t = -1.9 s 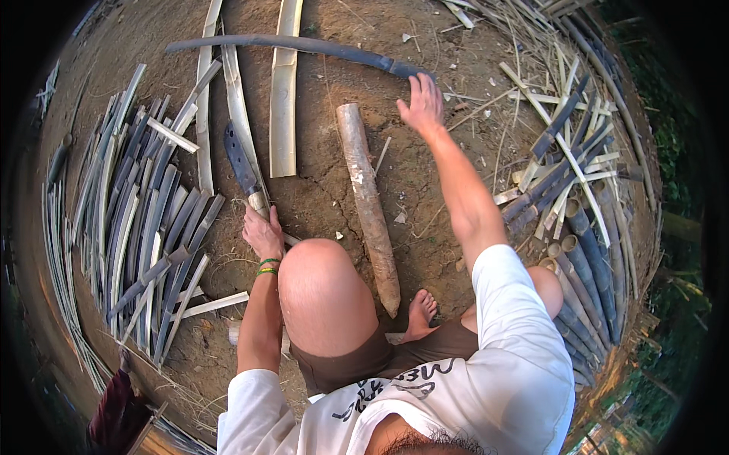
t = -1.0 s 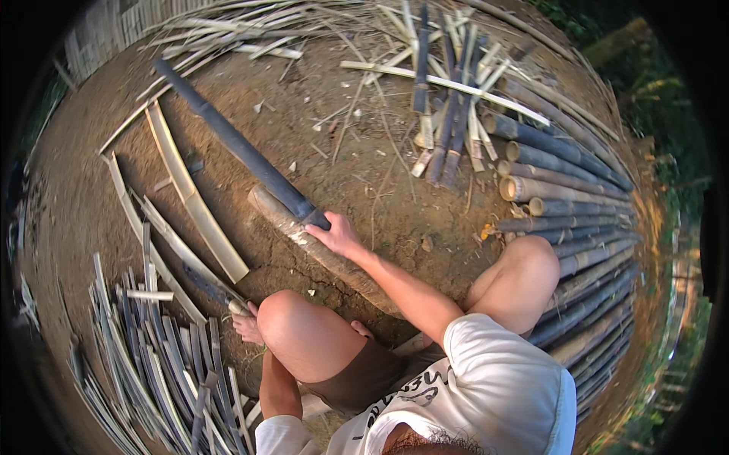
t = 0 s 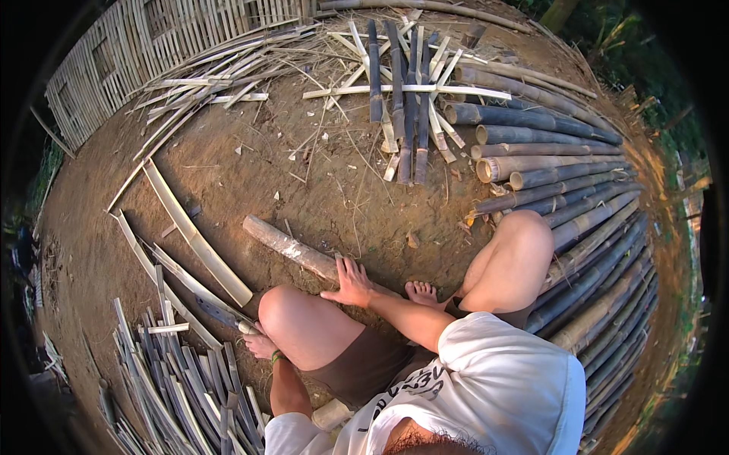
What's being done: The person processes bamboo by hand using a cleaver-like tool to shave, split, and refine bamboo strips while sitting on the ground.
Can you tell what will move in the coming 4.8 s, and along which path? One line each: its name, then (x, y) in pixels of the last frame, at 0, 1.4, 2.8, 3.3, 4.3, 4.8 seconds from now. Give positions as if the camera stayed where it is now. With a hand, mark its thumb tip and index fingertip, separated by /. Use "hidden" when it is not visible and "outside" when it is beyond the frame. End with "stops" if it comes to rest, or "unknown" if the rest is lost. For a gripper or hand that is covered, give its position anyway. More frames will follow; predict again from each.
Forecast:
cleaver with wooden handle: (224, 315) (287, 233) (313, 245) stops
wooden log club: (313, 260) (325, 239) stops
wide split bamboo half: (191, 282) (191, 282) (202, 250) (225, 123) (243, 133) (225, 154)
left hand: (255, 320)/(245, 334) (318, 270)/(285, 257) (282, 361)/(253, 363) (265, 287)/(219, 286) (141, 318)/(154, 296) (150, 359)/(143, 330)
right hand: (325, 291)/(339, 254) (300, 260)/(303, 270) (236, 238)/(242, 234) (235, 86)/(213, 105) (323, 41)/(308, 43) (271, 75)/(246, 80)

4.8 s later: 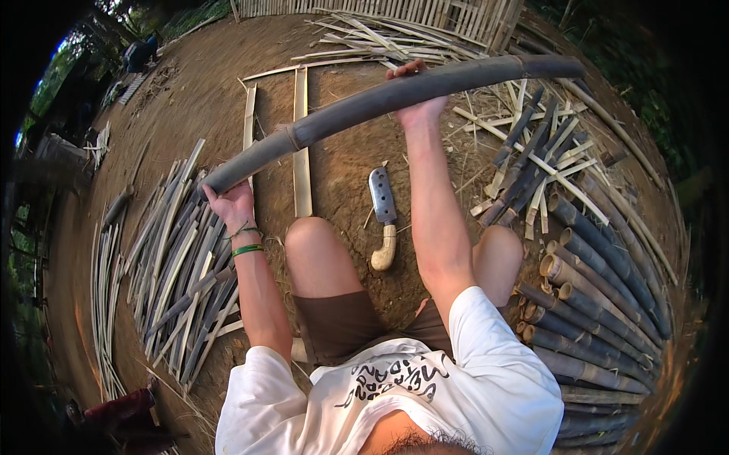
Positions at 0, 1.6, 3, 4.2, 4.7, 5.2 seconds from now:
cleaver with wooden handle: (385, 216) (384, 215) (543, 25) (490, 99) (472, 110) (466, 122)
wide split bamboo half: (370, 104) (390, 60) (422, 4) (447, 58) (439, 71) (447, 76)
left hand: (202, 188)/(216, 167) outside outside (457, 63)/(447, 53) (455, 79)/(445, 68) (458, 84)/(444, 74)
right hand: (439, 72)/(422, 63) (375, 251)/(397, 240) (521, 129)/(528, 92) (470, 200)/(484, 176) (452, 208)/(476, 180) (445, 210)/(471, 198)

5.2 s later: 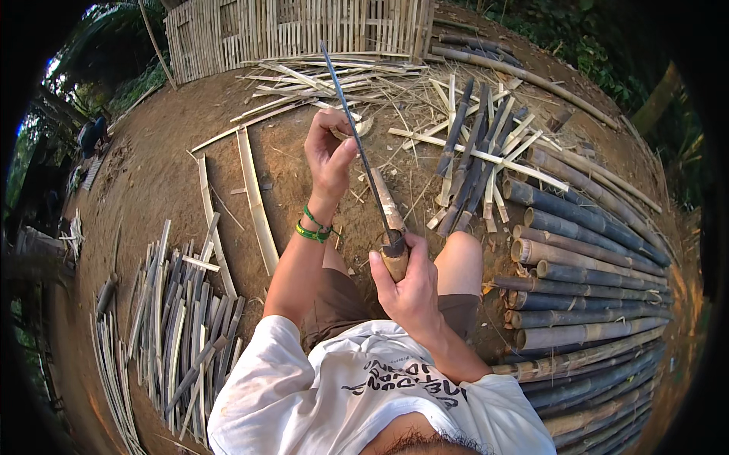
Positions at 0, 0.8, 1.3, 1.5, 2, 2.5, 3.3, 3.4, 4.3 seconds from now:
cleaver with wooden handle: (369, 176) (375, 173) (382, 162) (376, 164) (370, 169) (392, 159) (387, 163) (392, 162) (384, 167)
wide split bamboo half: (347, 131) (358, 130) (353, 132) (353, 129) (370, 123) (361, 128) stops
left hand: (355, 141)/(344, 131) (364, 143)/(352, 126) (363, 149)/(349, 125) (361, 144)/(348, 123) (366, 137)/(354, 128) (375, 139)/(361, 124) (374, 142)/(359, 129) (375, 142)/(361, 129) (372, 148)/(357, 133)
right hand: (373, 257)/(396, 238) (379, 252)/(397, 238) (382, 250)/(394, 241) (380, 249)/(395, 237) (384, 246)/(404, 227) (390, 246)/(403, 237) (388, 252)/(404, 236) (388, 254)/(402, 240) (387, 253)/(405, 235)

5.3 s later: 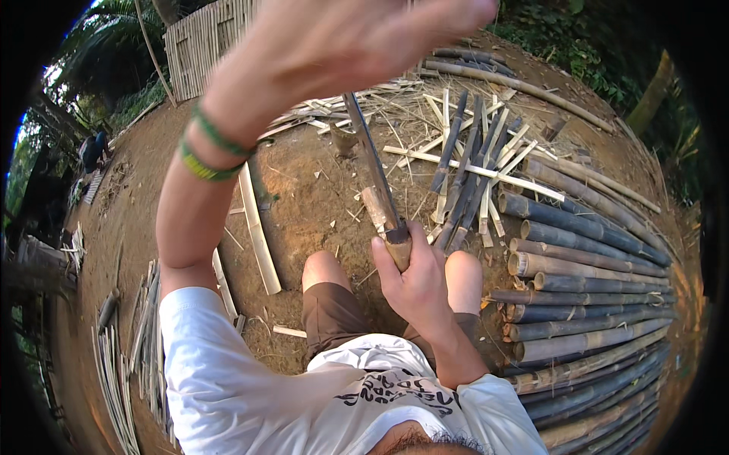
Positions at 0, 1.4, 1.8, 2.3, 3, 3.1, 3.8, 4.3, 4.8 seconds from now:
cleaver with wooden handle: (378, 176) (271, 125) (236, 113) (230, 80) (271, 83) (268, 82) (295, 88) (293, 91) (314, 110)
wooden log club: (375, 210) (375, 210) (386, 244) (378, 161) (406, 52) (460, 6) (391, 81) (571, 16) (400, 144)
wide split bamboo half: (351, 141) (312, 107) (302, 100) (283, 85) (307, 84) (304, 85) (327, 79) (323, 85) (341, 88)
left hand: (480, 13)/outside (289, 174)/(278, 173) (243, 157)/(238, 162) (224, 148)/(219, 147) (254, 138)/(246, 132) (254, 139)/(245, 133) (284, 135)/(275, 124) (272, 148)/(265, 135) (292, 150)/(284, 144)
right hand: (377, 244)/(393, 231) (325, 157)/(308, 155) (401, 295)/(422, 275) (383, 226)/(396, 208) (445, 132)/(455, 96) (465, 86)/(482, 47) (412, 147)/(426, 119) (499, 26)/outside (407, 176)/(424, 149)

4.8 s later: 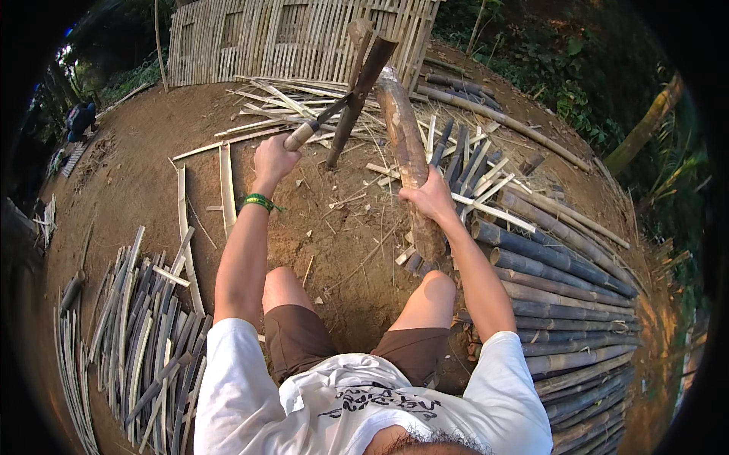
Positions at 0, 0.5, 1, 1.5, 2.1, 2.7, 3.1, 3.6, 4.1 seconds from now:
cleaver with wooden handle: (325, 116) (319, 114) (323, 136) (318, 146) (331, 140) (328, 166) (327, 165) (328, 173) (319, 182)
wooden log club: (410, 165) (485, 120) (388, 184) (396, 222) (544, 156) (404, 197) (483, 137) (466, 135) (371, 220)
wide split bamboo half: (355, 100) (358, 94) (357, 96) (362, 114) (363, 120) (373, 116) (369, 125) (372, 122) (361, 125)
left hand: (296, 152)/(289, 144) (272, 152)/(270, 138) (279, 150)/(281, 139) (279, 162)/(269, 152) (287, 171)/(281, 163) (293, 188)/(289, 178) (291, 188)/(291, 182) (295, 194)/(293, 189) (298, 192)/(293, 188)
right hand: (405, 195)/(423, 173) (449, 179)/(465, 146) (378, 224)/(387, 221) (393, 255)/(394, 243) (489, 175)/(501, 157) (394, 228)/(399, 221) (405, 198)/(430, 182) (434, 168)/(445, 157) (371, 244)/(378, 246)

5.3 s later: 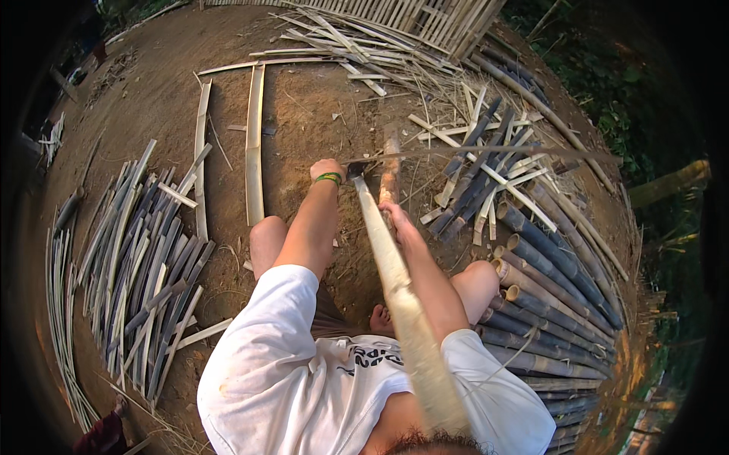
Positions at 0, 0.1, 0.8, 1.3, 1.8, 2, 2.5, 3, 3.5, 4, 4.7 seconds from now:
cleaver with wooden handle: (354, 168) (351, 171) (325, 166) (302, 148) (277, 151) (287, 151) (297, 146) (319, 195) (327, 187) (317, 174) (331, 205)
wooden log club: (390, 182) (404, 180) (412, 207) stops
wide split bamboo half: (399, 290) (404, 306) (533, 145) (466, 153) hidden hidden hidden hidden hidden hidden hidden
narrow bamboo strip: (490, 150) (467, 183) (390, 182) (378, 190) (430, 174) (484, 153) (476, 168) (476, 168) (476, 168) (476, 168) hidden
left hand: (337, 175)/(331, 174) (334, 185)/(330, 183) (312, 187)/(308, 190) (286, 180)/(282, 184) (275, 185)/(272, 187) (281, 184)/(278, 187) (285, 181)/(281, 186) (310, 200)/(305, 200) (310, 185)/(309, 177) (306, 187)/(303, 172) (309, 203)/(292, 192)
right hand: (379, 201)/(378, 204) (375, 211)/(400, 199) (562, 108)/(551, 122) (421, 269)/(437, 258) (427, 263)/(431, 261) (472, 207)/(475, 213) (432, 128)/(392, 133) (302, 188)/(296, 207) (285, 169)/(285, 176) (285, 158)/(287, 163) (334, 203)/(337, 203)

